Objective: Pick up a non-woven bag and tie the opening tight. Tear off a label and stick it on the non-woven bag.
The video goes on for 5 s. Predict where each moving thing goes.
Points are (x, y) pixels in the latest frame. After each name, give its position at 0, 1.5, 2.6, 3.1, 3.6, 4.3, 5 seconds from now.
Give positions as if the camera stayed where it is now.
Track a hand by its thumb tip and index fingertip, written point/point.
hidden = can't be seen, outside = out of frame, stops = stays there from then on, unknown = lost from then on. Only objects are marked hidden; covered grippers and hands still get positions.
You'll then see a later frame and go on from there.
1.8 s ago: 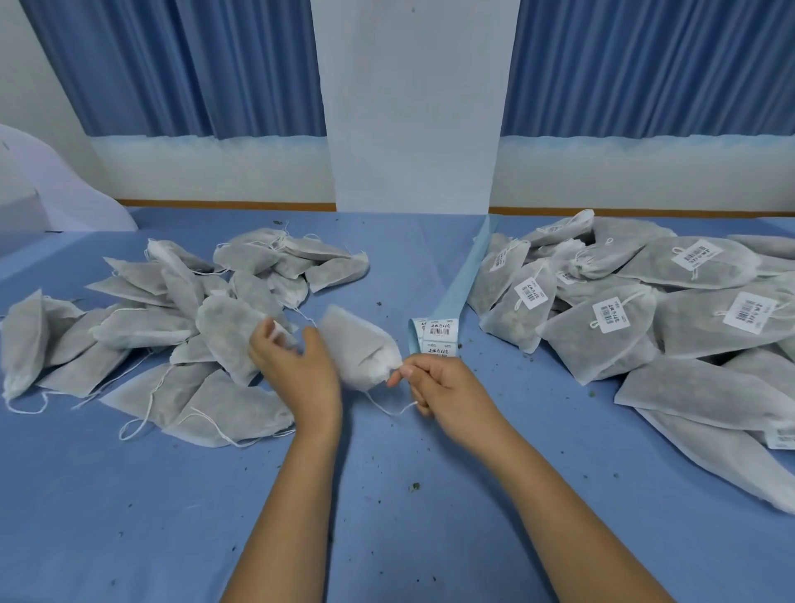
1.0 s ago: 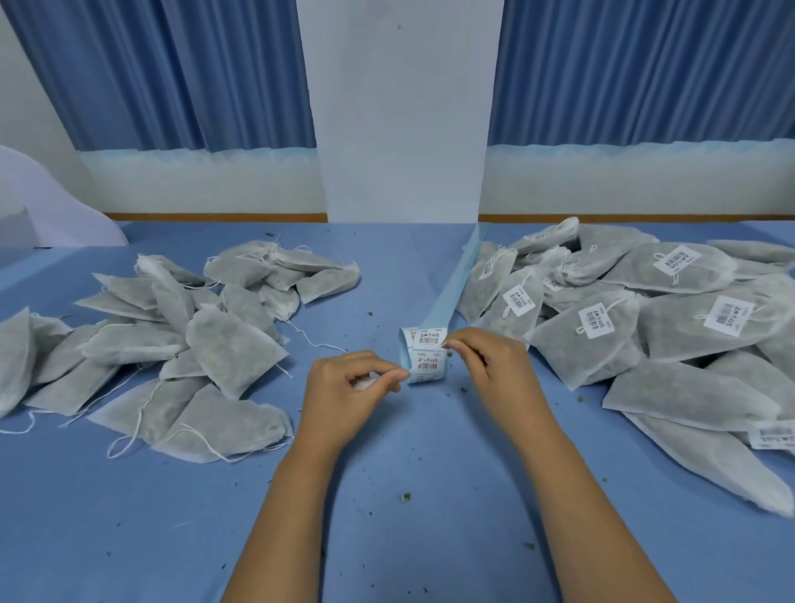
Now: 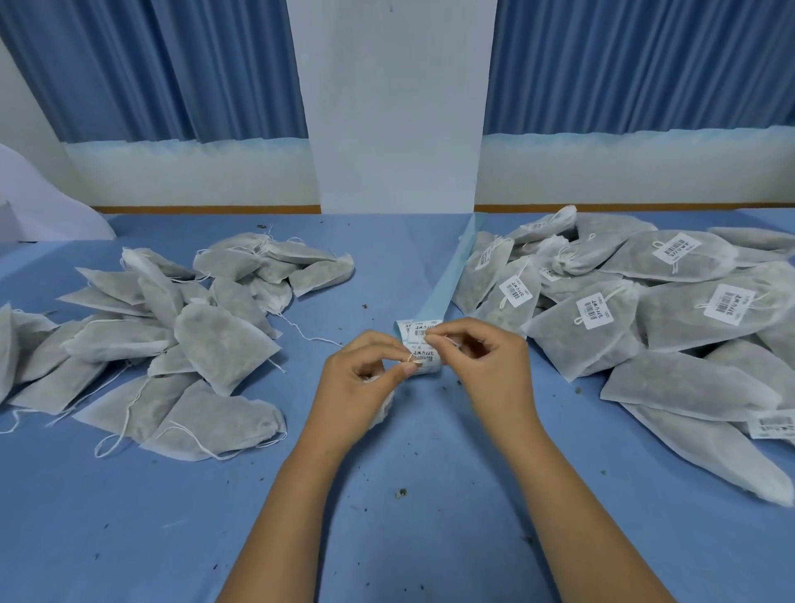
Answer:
white non-woven drawstring bag: (380, 405) (382, 405) (369, 386) (349, 370) (342, 303) (396, 318) (344, 358)
label roll with blue backing strip: (421, 352) (421, 352) (421, 352) (421, 352) (421, 352) (422, 347) (394, 282)
white barcode label: hidden hidden hidden hidden (423, 358) (422, 347) (350, 319)
left hand: (413, 361)/(417, 363) (397, 344)/(406, 354) (361, 327)/(366, 355) (320, 319)/(345, 316) (358, 316)/(377, 307) (424, 344)/(423, 333) (336, 319)/(344, 324)
right hand: (429, 338)/(427, 336) (402, 350)/(411, 352) (445, 314)/(445, 321) (376, 379)/(375, 384) (434, 333)/(446, 326) (430, 337)/(428, 337) (449, 341)/(454, 330)

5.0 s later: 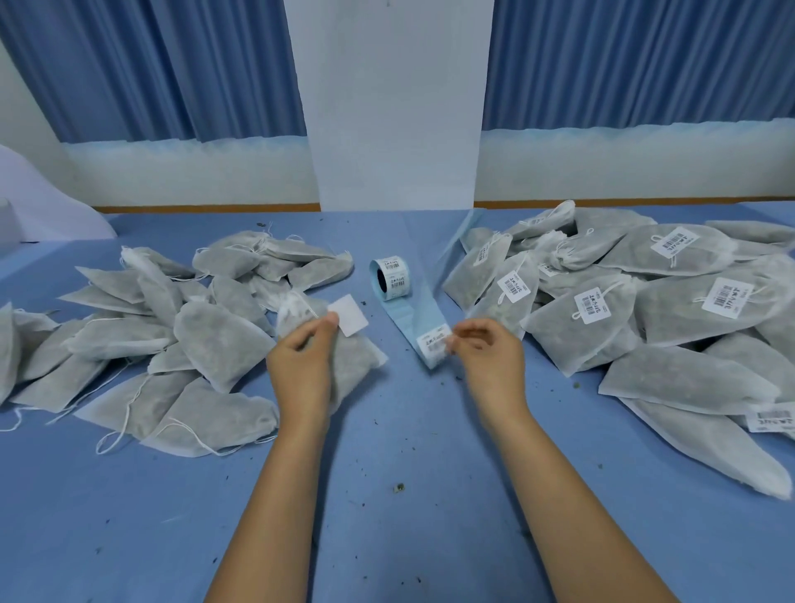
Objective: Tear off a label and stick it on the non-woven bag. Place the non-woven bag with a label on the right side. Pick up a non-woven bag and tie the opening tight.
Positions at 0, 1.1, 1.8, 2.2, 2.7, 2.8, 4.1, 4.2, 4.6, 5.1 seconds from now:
white non-woven drawstring bag: (342, 354) (397, 384) (406, 386) (399, 377) (458, 360) (482, 361) (553, 266) stops
white non-woven drawstring bag: (220, 343) (220, 343) (220, 343) (220, 343) (220, 343) (220, 343) (220, 343) (202, 335) (308, 309) (356, 367)
white barcode label: (348, 316) (436, 324) (408, 358) (409, 359) (458, 346) (487, 347) (554, 253) stops
left hand: (334, 315)/(341, 321) (410, 363)/(417, 342) (421, 386)/(420, 319) (404, 348)/(411, 312) (461, 340)/(430, 309) (490, 340)/(453, 307) (278, 356)/(262, 319) (266, 358)/(248, 334) (301, 325)/(293, 315) (311, 348)/(319, 333)
right hand: (447, 337)/(451, 326) (462, 320)/(454, 322) (412, 358)/(425, 352) (400, 356)/(433, 329) (480, 350)/(480, 351) (504, 362)/(499, 360) (397, 389)/(388, 395) (398, 381)/(391, 388) (387, 375)/(382, 345) (412, 346)/(403, 353)

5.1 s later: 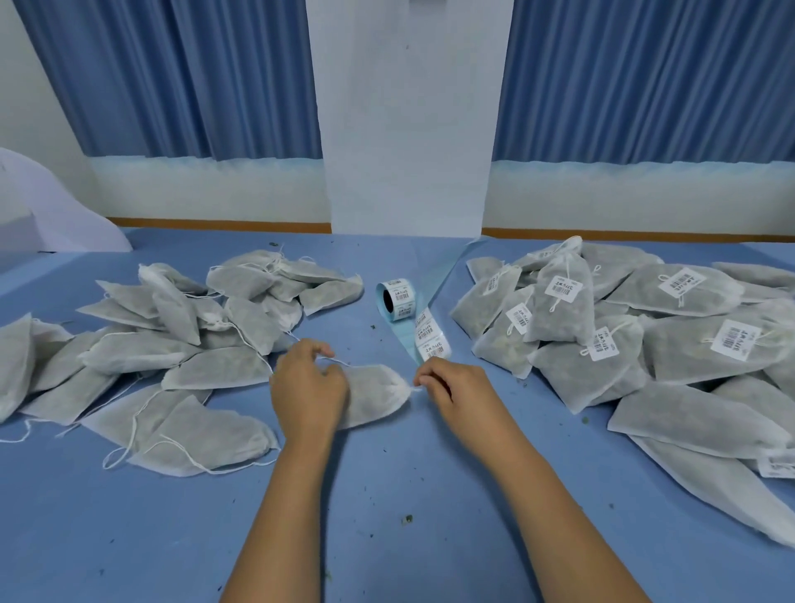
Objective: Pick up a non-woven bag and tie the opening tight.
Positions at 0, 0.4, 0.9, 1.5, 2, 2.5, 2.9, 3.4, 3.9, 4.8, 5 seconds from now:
white non-woven drawstring bag: (369, 393) (344, 408) (388, 416) (399, 396) (386, 389) (379, 385) (384, 389) (387, 420) (386, 405) (389, 427) (391, 428)
left hand: (323, 371)/(332, 356) (421, 378)/(424, 389) (411, 370)/(427, 371) (436, 391)/(444, 397) (408, 362)/(415, 367) (402, 360)/(408, 367) (411, 363)/(417, 373) (417, 366)/(422, 376) (406, 360)/(413, 369) (409, 356)/(407, 382) (412, 360)/(409, 385)
right hand: (424, 374)/(415, 380) (442, 358)/(437, 366) (441, 367)/(439, 374) (445, 360)/(442, 365) (418, 378)/(414, 387) (422, 367)/(425, 370) (422, 368)/(417, 377) (442, 362)/(443, 361) (411, 378)/(411, 384) (417, 363)/(415, 372) (425, 366)/(421, 372)

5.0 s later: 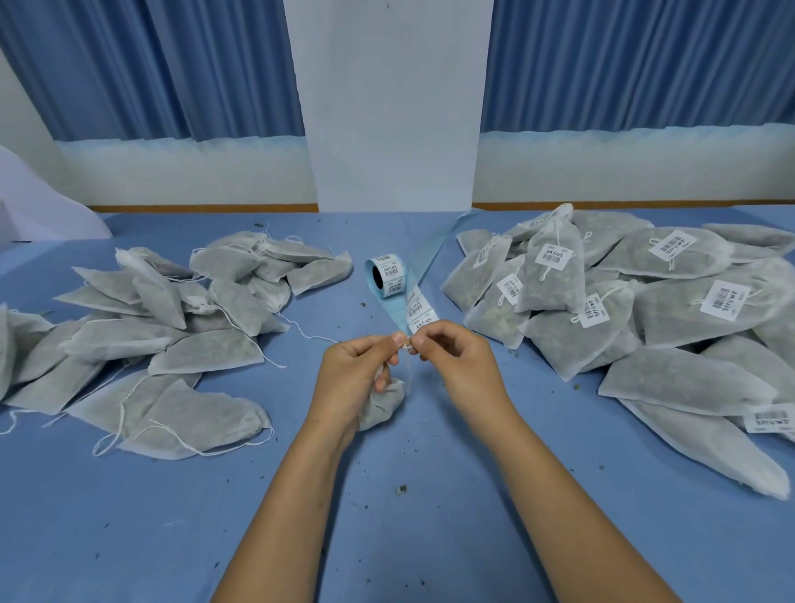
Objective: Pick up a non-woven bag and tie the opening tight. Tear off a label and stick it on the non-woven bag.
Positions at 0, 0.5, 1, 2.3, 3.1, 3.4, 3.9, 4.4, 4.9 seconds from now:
white non-woven drawstring bag: (381, 402) (382, 404) (369, 402) (386, 364) (371, 353) (390, 311) (395, 323) (339, 343) (393, 379)
white barcode label: hidden hidden hidden (425, 320) (424, 330) (421, 343) (410, 348) (325, 304) (405, 341)
left hand: (401, 333)/(399, 359) (400, 332)/(400, 356) (389, 338)/(401, 341) (383, 333)/(391, 320) (369, 339)/(376, 335) (395, 327)/(402, 316) (405, 338)/(407, 330) (312, 310)/(318, 310) (394, 335)/(399, 337)
right hand: (414, 339)/(410, 345) (408, 334)/(415, 335) (462, 318)/(455, 322) (401, 353)/(397, 356) (432, 327)/(430, 312) (431, 337)/(418, 327) (418, 343)/(404, 346) (441, 326)/(449, 315) (413, 322)/(411, 321)

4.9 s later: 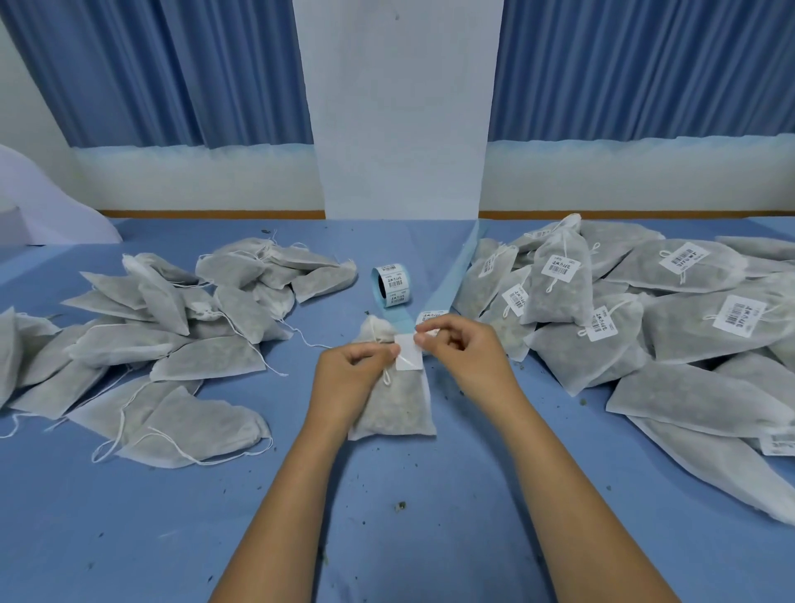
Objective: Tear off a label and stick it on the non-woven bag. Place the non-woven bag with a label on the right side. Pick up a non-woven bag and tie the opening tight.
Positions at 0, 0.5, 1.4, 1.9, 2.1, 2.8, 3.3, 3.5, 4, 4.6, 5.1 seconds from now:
white non-woven drawstring bag: (395, 389) (402, 379) (414, 388) (420, 383) (463, 375) (632, 260) stops
white non-woven drawstring bag: (195, 429) (195, 429) (195, 429) (195, 429) (195, 429) (195, 429) (195, 429) (195, 429) (292, 412) (345, 397) (325, 404)
white barcode label: (407, 352) (443, 329) (407, 358) (414, 359) (464, 353) (617, 247) stops
left hand: (396, 346)/(401, 348) (405, 361)/(407, 334) (419, 361)/(416, 320) (410, 343)/(389, 321) (461, 341)/(443, 324) (609, 325)/(608, 333) (407, 379)/(413, 393) (284, 421)/(281, 393) (359, 366)/(364, 357) (424, 353)/(422, 357) (407, 355)/(406, 357)
right hand: (415, 333)/(414, 332) (452, 316)/(451, 319) (408, 359)/(426, 350) (424, 358)/(427, 366) (484, 353)/(485, 374) (642, 330)/(650, 322) (429, 403)/(409, 403) (400, 409)/(381, 414) (363, 368)/(353, 376) (433, 362)/(423, 365) (450, 349)/(437, 351)

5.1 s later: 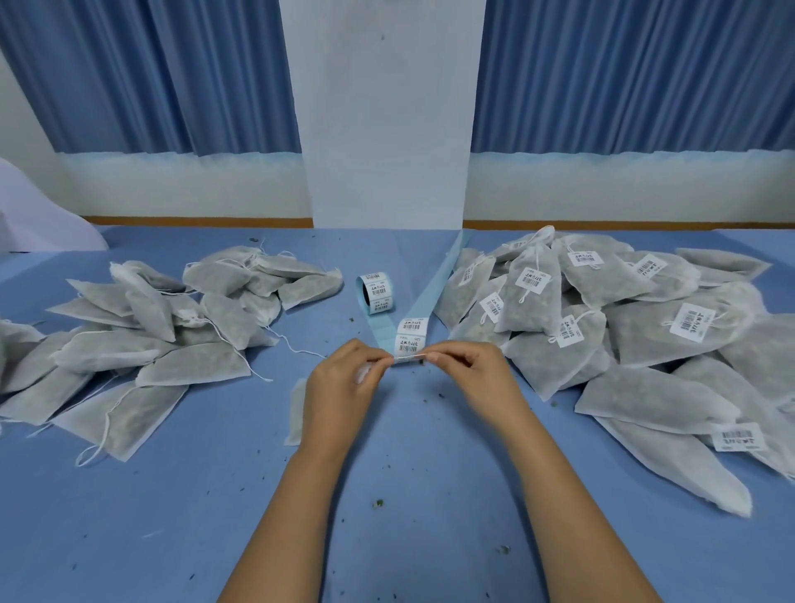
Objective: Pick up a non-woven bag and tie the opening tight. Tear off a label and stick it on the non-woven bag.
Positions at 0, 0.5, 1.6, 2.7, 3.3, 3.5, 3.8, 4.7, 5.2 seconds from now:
white non-woven drawstring bag: (308, 407) (369, 413) (373, 386) (373, 423) (378, 412) (376, 389) (386, 382) (378, 337) (391, 351)
left hand: (387, 359)/(386, 362) (398, 355)/(406, 338) (394, 355)/(400, 361) (408, 370)/(410, 385) (368, 363)/(358, 381) (357, 347)/(354, 362) (375, 344)/(365, 338) (380, 355)/(387, 336) (396, 370)/(398, 347)
right hand: (427, 354)/(415, 355) (412, 365)/(403, 369) (403, 354)/(406, 362) (446, 337)/(440, 344) (412, 349)/(419, 343) (379, 381)/(385, 363) (391, 372)/(399, 364) (414, 365)/(415, 358) (405, 365)/(423, 353)

